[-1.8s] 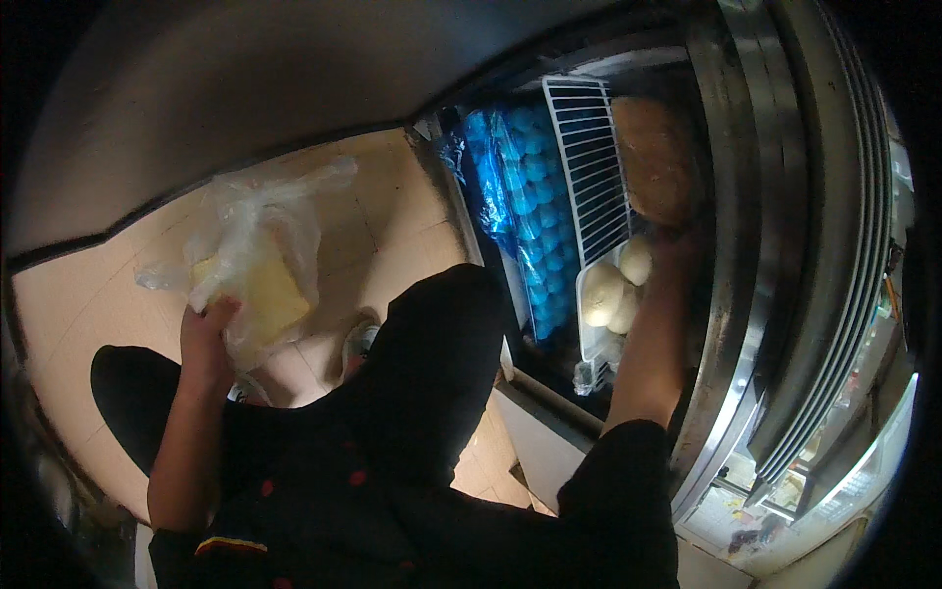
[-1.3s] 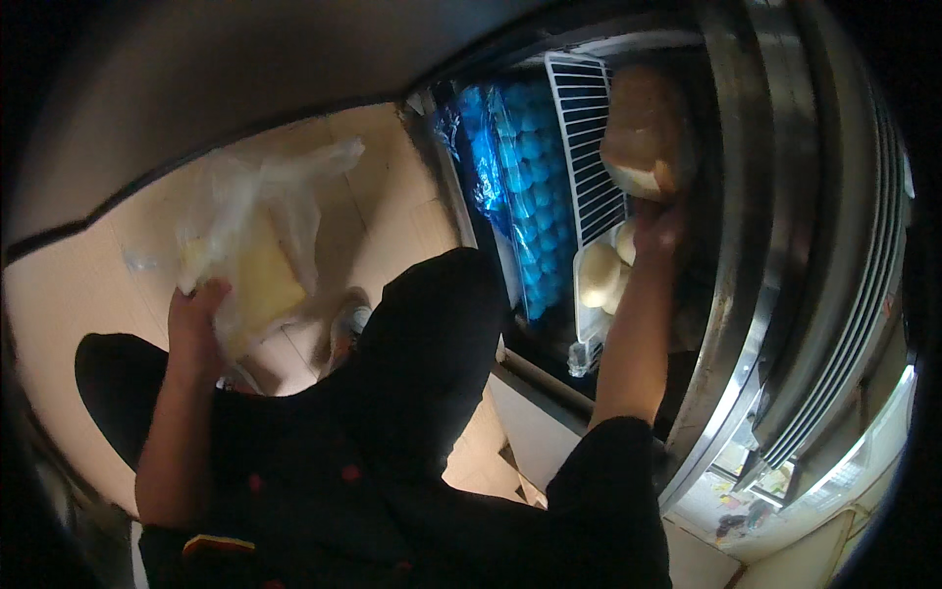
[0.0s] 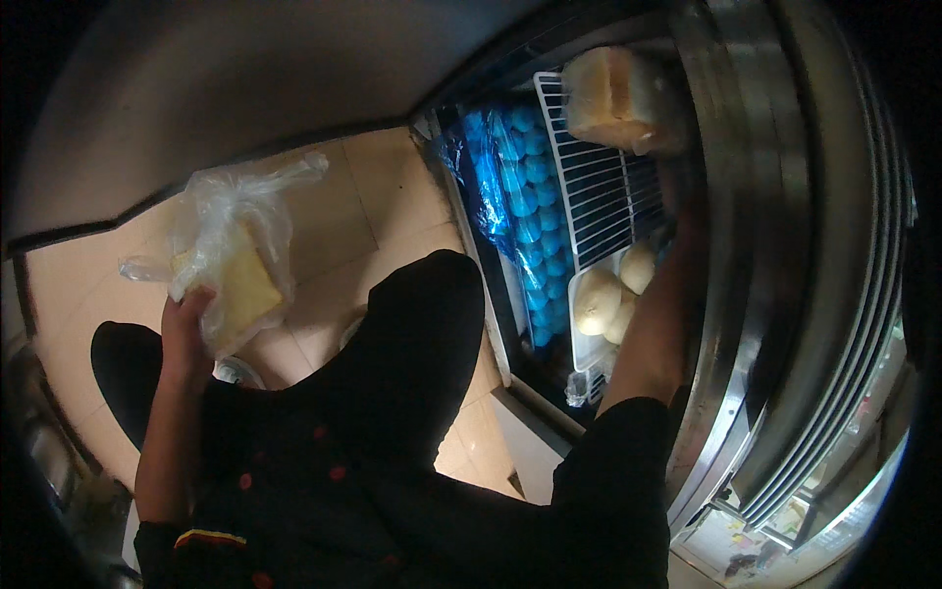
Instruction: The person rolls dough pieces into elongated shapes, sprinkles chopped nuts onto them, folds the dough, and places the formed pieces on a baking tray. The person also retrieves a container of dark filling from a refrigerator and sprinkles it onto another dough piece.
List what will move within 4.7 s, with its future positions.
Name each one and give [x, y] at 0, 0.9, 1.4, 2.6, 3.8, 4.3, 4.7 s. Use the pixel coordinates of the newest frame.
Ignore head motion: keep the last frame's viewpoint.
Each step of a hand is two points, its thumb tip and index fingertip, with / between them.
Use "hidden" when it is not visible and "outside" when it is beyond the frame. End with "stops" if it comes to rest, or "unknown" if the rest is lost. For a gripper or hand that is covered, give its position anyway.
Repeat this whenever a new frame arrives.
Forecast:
plastic bag with yellow slab: [233, 265] [250, 267] [330, 249] hidden hidden hidden hidden
steel refrigerator door: [243, 85] [243, 85] [243, 85] [214, 83] [649, 580] [719, 549] hidden
plastic container of dark filling: hidden hidden [629, 291] [493, 423] [669, 520] stops
clear lid with blue clips: hidden hidden [630, 281] [484, 407] [662, 513] stops
left hand: [204, 290]/[208, 265] [207, 301]/[214, 249] [252, 299]/[304, 234] unknown
right hand: [694, 184]/[709, 182] [698, 198]/[707, 198] [674, 346]/[662, 306] [532, 492]/[519, 443] [648, 555]/[644, 549] [645, 551]/[650, 544] [659, 540]/[651, 535]

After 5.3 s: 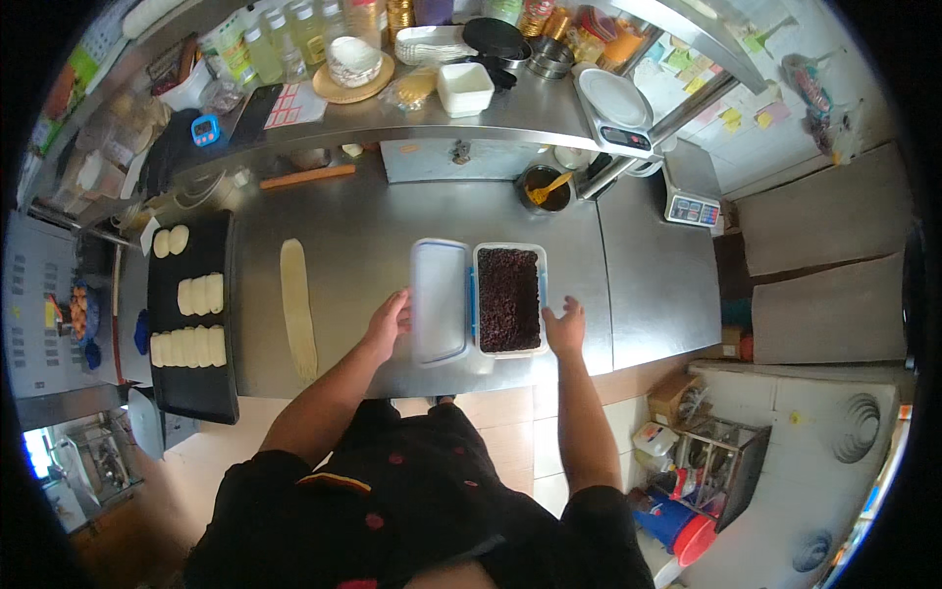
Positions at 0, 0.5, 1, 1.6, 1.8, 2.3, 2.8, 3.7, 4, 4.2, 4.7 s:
plastic container of dark filling: [509, 299] [511, 302] [490, 303] [492, 272] [503, 275] stops
clear lid with blue clips: [440, 302] [433, 308] [456, 315] [464, 285] stops
handful of dark filling bits: hidden hidden hidden hidden hidden [512, 278] [318, 270] [295, 304] stops
left hand: [409, 300]/[415, 295] [409, 306]/[395, 292] [459, 345]/[446, 330] [466, 316]/[462, 311] [470, 310]/[466, 305] [364, 363]/[369, 361] [272, 406]/[279, 401] [280, 343]/[280, 331] [291, 297]/[290, 290] [290, 298]/[288, 296] [286, 284]/[283, 280]
right hand: [538, 311]/[557, 301] [545, 322]/[550, 315] [518, 317]/[519, 299] [478, 319]/[476, 305] [482, 323]/[488, 320] [512, 260]/[508, 265] [325, 254]/[325, 259] [318, 381]/[314, 353] [378, 328]/[385, 326] [486, 281]/[500, 271] [483, 323]/[492, 314]

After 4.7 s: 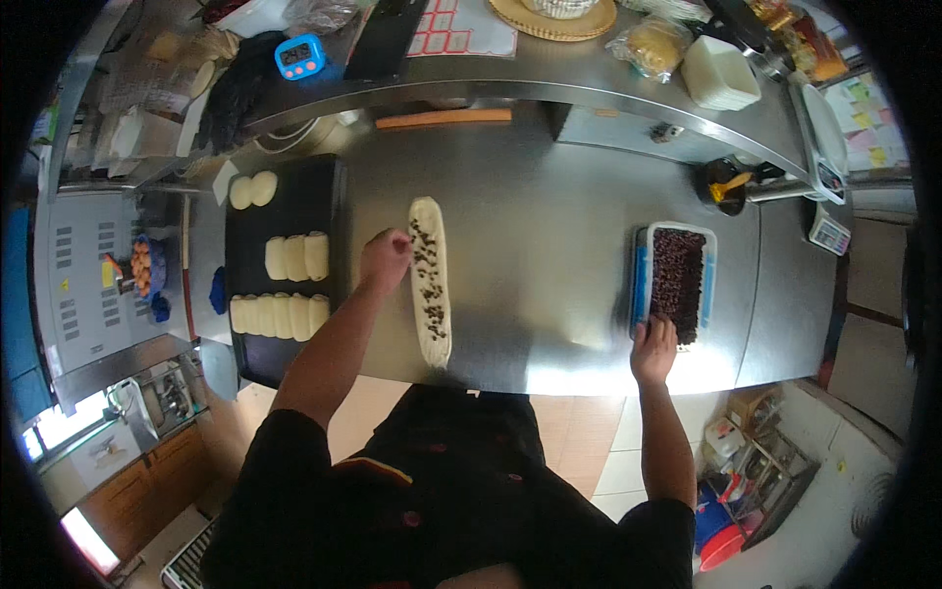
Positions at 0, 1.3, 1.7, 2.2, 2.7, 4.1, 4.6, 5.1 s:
left hand: [410, 246]/[406, 240] [412, 294]/[409, 293] [437, 332]/[434, 328] [437, 344]/[435, 311] [447, 369]/[450, 334] [414, 244]/[412, 235] [427, 223]/[428, 206] [424, 288]/[426, 278]
right hand: [642, 325]/[652, 317] [457, 205]/[454, 208] [450, 254]/[452, 252] [455, 308]/[456, 304] [443, 249]/[446, 249] [453, 234]/[452, 230] [452, 210]/[442, 196] [467, 284]/[459, 278]

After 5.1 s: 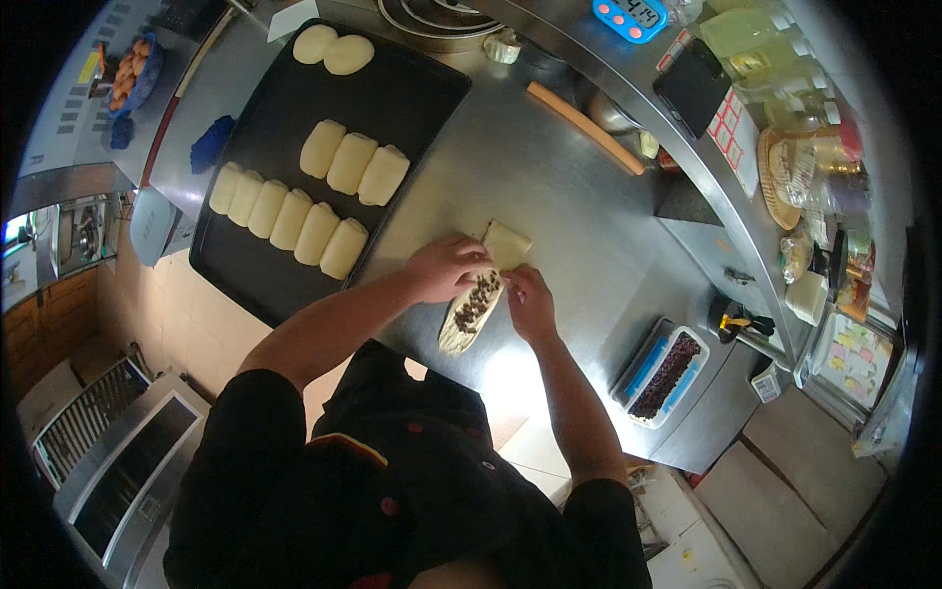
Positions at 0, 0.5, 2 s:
long dough strip: [483, 286] [474, 301] [452, 346]
left hand: [477, 272]/[486, 264] [474, 269]/[484, 258] [445, 349]/[454, 326]
right hand: [513, 286]/[507, 277] [509, 274]/[509, 261] [459, 350]/[472, 316]

